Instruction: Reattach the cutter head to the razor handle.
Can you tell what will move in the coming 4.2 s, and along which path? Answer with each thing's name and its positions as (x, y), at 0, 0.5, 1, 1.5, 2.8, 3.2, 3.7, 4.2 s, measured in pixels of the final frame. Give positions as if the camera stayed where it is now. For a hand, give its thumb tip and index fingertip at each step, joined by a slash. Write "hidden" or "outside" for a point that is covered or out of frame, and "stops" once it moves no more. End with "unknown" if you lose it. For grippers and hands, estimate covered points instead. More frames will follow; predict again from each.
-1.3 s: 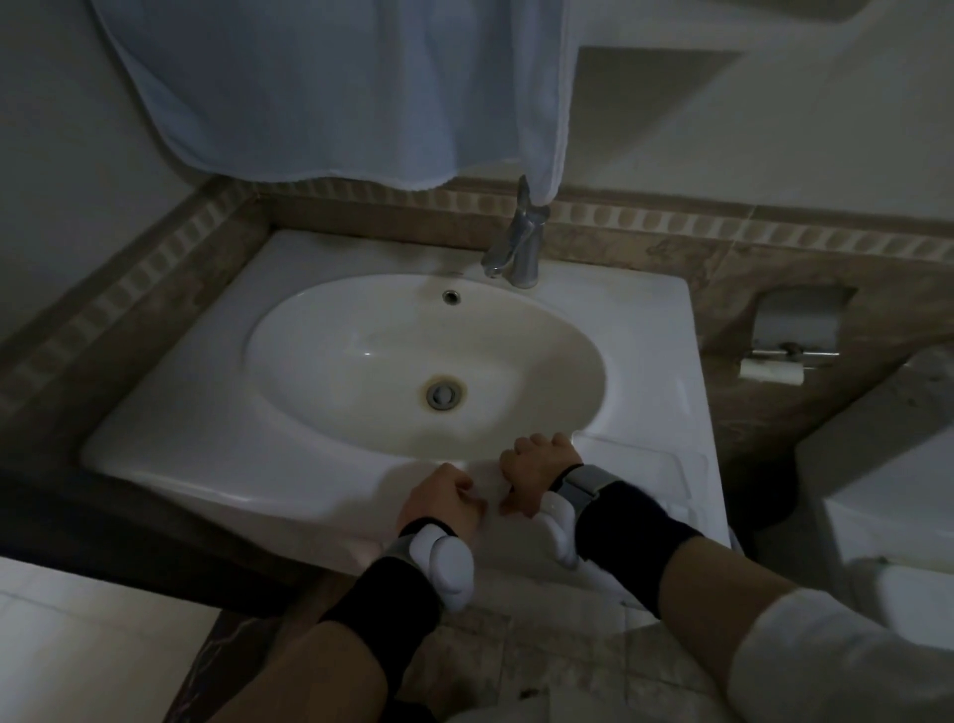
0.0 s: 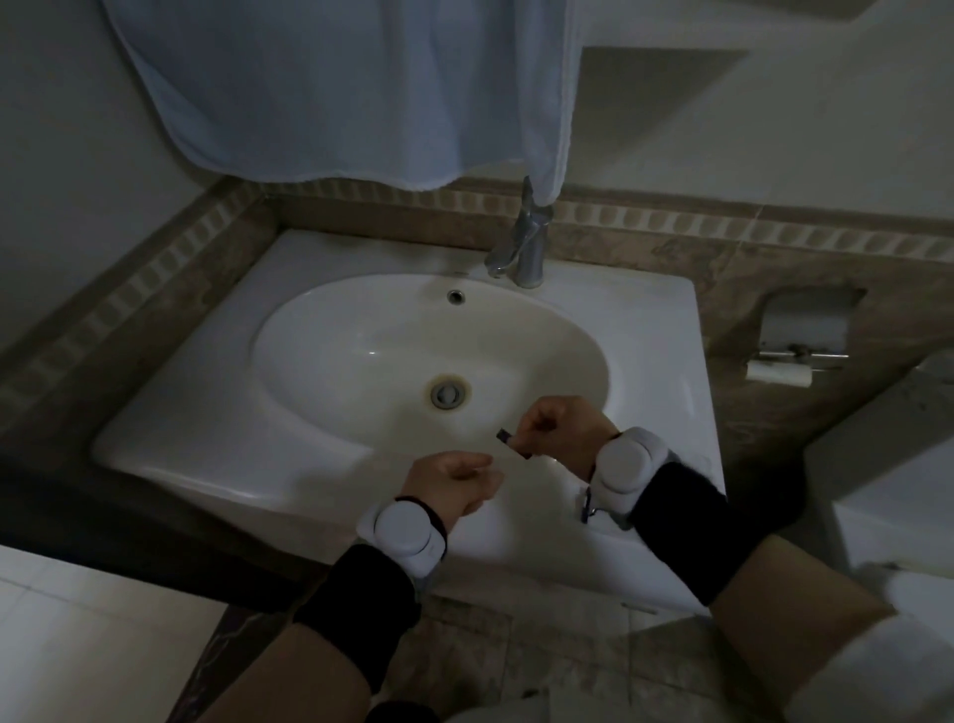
small razor cutter head: (513, 443) (534, 477) (539, 478) (555, 480) (599, 459) (583, 485) (588, 495) (587, 498)
clear plastic razor case: (678, 477) (678, 477) (678, 477) (678, 477) (678, 477) (678, 477) (727, 490) (716, 485)
left hand: (497, 481)/(492, 463) (532, 487)/(521, 452) (542, 491)/(534, 459) (539, 472)/(537, 453) (626, 482)/(602, 452) (589, 506)/(582, 463) (591, 520)/(588, 471) (589, 524)/(581, 469)
right hand: (507, 443)/(524, 441) (527, 466)/(530, 462) (540, 474)/(552, 475) (558, 477)/(557, 474) (596, 467)/(605, 461) (720, 455)/(710, 456) (739, 472)/(729, 475) (709, 468)/(711, 468)

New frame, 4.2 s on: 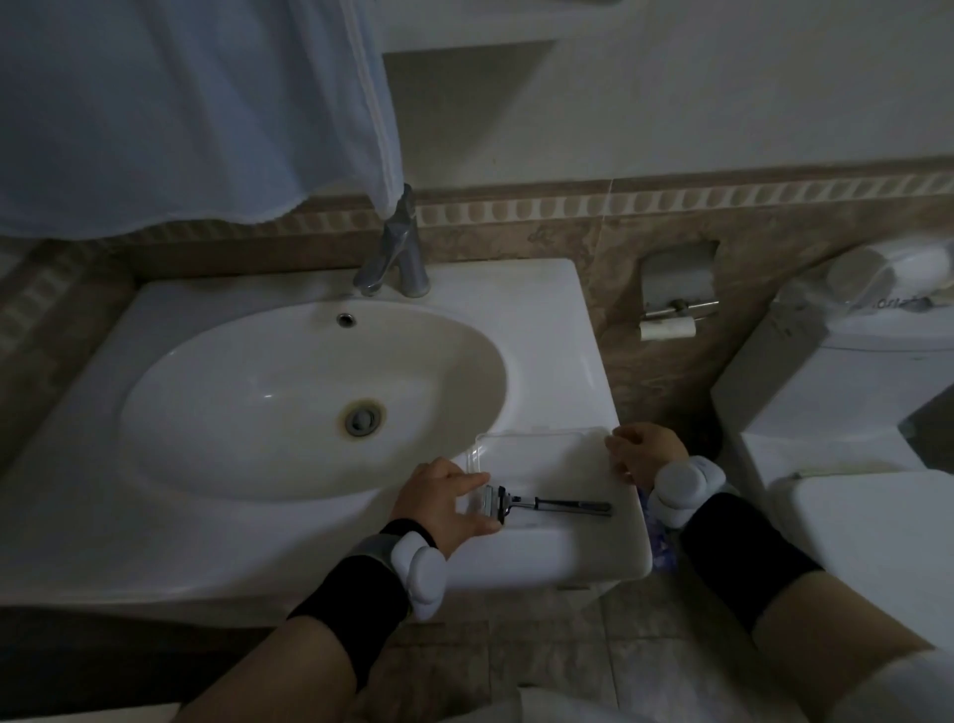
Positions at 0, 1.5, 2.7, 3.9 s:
clear plastic razor case: (547, 479) (542, 511) (541, 515) (566, 506)
left hand: (499, 524)/(487, 469) (494, 527)/(469, 444) (486, 482)/(460, 523) (454, 460)/(472, 482)
right hand: (604, 438)/(609, 436) (602, 490)/(586, 479) (576, 524)/(569, 467) (620, 478)/(619, 465)

